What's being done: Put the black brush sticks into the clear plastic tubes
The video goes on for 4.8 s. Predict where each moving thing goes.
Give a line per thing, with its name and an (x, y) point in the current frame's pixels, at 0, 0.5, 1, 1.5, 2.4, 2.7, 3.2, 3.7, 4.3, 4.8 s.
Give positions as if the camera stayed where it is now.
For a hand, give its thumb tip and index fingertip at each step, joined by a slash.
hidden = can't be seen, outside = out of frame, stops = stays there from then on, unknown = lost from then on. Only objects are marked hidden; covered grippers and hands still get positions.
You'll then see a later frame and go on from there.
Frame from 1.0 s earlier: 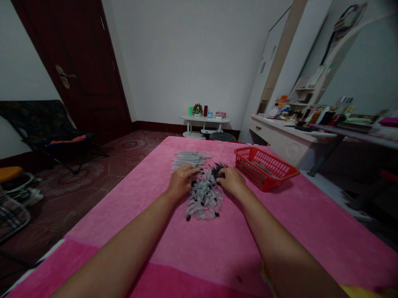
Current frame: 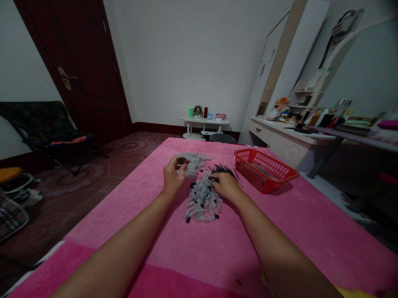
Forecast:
clear plastic pen tube: (182, 162) (179, 161) (180, 164) (183, 165) (190, 167) (196, 168) (230, 147) (262, 162) hidden hidden
small clear pen cap: hidden (212, 171) (212, 169) (209, 170) (208, 170) (209, 170) (245, 150) hidden hidden hidden
left hand: (187, 164)/(187, 160) (183, 160)/(179, 159) (183, 160)/(180, 161) (183, 161)/(181, 162) (187, 163)/(182, 164) (188, 164)/(181, 165) (185, 161)/(185, 161) (186, 178)/(189, 176) stops
right hand: (214, 182)/(209, 177) (213, 176)/(210, 171) (214, 166)/(217, 168) (211, 168)/(216, 166) (208, 171)/(210, 170) (208, 171)/(212, 171) (242, 152)/(242, 150) (268, 161)/(270, 160) (224, 180)/(222, 176) (234, 181)/(232, 179)

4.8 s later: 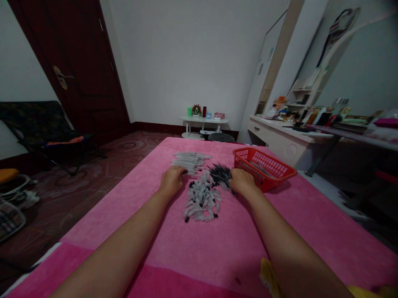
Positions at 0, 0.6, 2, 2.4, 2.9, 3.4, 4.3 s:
clear plastic pen tube: (186, 172) (191, 171) (178, 164) (179, 166) (183, 167) (190, 169) (193, 171)
thin black stick: (229, 178) (218, 172) hidden hidden hidden hidden hidden
left hand: (182, 176)/(188, 173) (189, 174)/(193, 171) (181, 166)/(182, 162) (183, 167)/(184, 163) (185, 169)/(188, 165) (189, 172)/(193, 169) (192, 175)/(197, 172)
right hand: (232, 180)/(231, 178) (222, 178)/(216, 176) (209, 185)/(208, 180) (212, 182)/(209, 180) (212, 187)/(209, 185) (207, 173)/(207, 172) (208, 173)/(205, 170)

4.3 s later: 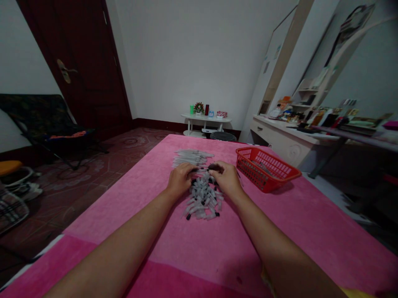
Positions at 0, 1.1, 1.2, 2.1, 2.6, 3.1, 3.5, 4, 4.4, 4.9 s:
clear plastic pen tube: (195, 169) (196, 169) (196, 169) (198, 169) (198, 170) (198, 170) (198, 170) (196, 169) (181, 160) (181, 161)
left hand: (194, 173)/(200, 170) (196, 174)/(200, 170) (196, 174)/(200, 170) (198, 175)/(202, 171) (197, 175)/(201, 171) (197, 175)/(202, 171) (198, 176)/(203, 172) (195, 174)/(200, 171) (187, 160)/(183, 155) (188, 161)/(184, 158)
right hand: (211, 171)/(208, 168) (210, 170)/(208, 170) (210, 170)/(209, 171) (210, 168)/(213, 178) (208, 172)/(210, 175) (208, 170)/(211, 177) (209, 172)/(212, 177) (210, 171)/(213, 182) (214, 191)/(218, 192) (211, 188)/(216, 187)

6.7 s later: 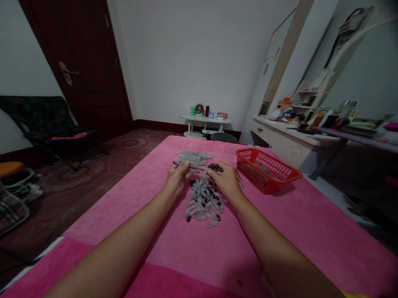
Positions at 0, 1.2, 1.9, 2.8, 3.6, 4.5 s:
clear plastic pen tube: (192, 166) (241, 143) (259, 155) hidden hidden hidden
thin black stick: hidden hidden hidden hidden (225, 175) (219, 162)
small clear pen cap: (208, 170) (258, 148) hidden hidden hidden hidden
left hand: (190, 162)/(187, 162) (190, 165)/(189, 160) (187, 177)/(190, 177) (190, 175)/(192, 173) (189, 174)/(192, 172) (189, 172)/(193, 170)
right hand: (208, 171)/(208, 169) (255, 148)/(255, 149) (257, 154)/(255, 154) (230, 187)/(232, 182) (230, 181)/(226, 180) (222, 161)/(222, 159)

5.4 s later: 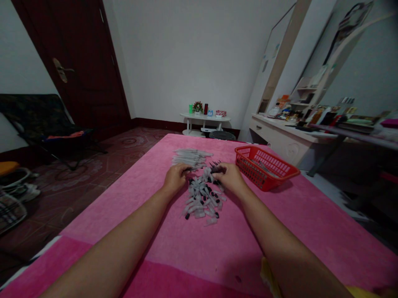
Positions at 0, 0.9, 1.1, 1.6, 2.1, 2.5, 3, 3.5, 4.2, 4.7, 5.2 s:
right hand: (213, 176)/(211, 173) (213, 171)/(213, 169) (213, 172)/(212, 169) (214, 171)/(212, 170) (212, 168)/(214, 171) (212, 169)/(215, 174) (211, 168)/(215, 175) (213, 169)/(215, 175) (220, 188)/(214, 187) (221, 167)/(222, 166) (218, 169)/(216, 166)

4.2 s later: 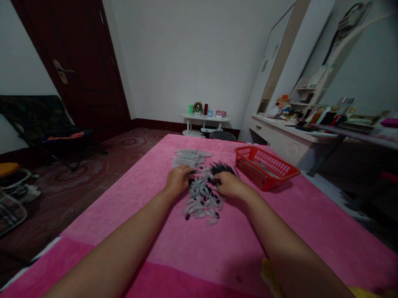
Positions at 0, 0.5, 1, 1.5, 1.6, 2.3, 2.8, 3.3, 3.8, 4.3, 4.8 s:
clear plastic pen tube: (195, 171) (194, 171) (195, 171) (194, 172) (194, 172) (183, 163) (186, 166) stops
small clear pen cap: hidden (220, 167) (217, 168) (216, 169) (216, 169) (210, 168) (207, 169) (209, 166) (208, 169) (210, 171) (211, 170)
left hand: (193, 175)/(197, 171) (194, 175)/(198, 172) (193, 176)/(199, 172) (195, 177)/(200, 173) (196, 177)/(200, 173) (195, 164)/(191, 162) (195, 165)/(192, 164) (191, 162)/(190, 162) (195, 165)/(191, 165) (198, 168)/(191, 167) (198, 167)/(192, 167)
right hand: (220, 188)/(214, 188) (221, 168)/(223, 167) (218, 170)/(216, 166) (220, 170)/(216, 167) (220, 170)/(216, 167) (210, 168)/(211, 167) (209, 170)/(208, 167) (211, 167)/(210, 165) (211, 169)/(209, 167) (209, 171)/(212, 170) (209, 172)/(212, 171)

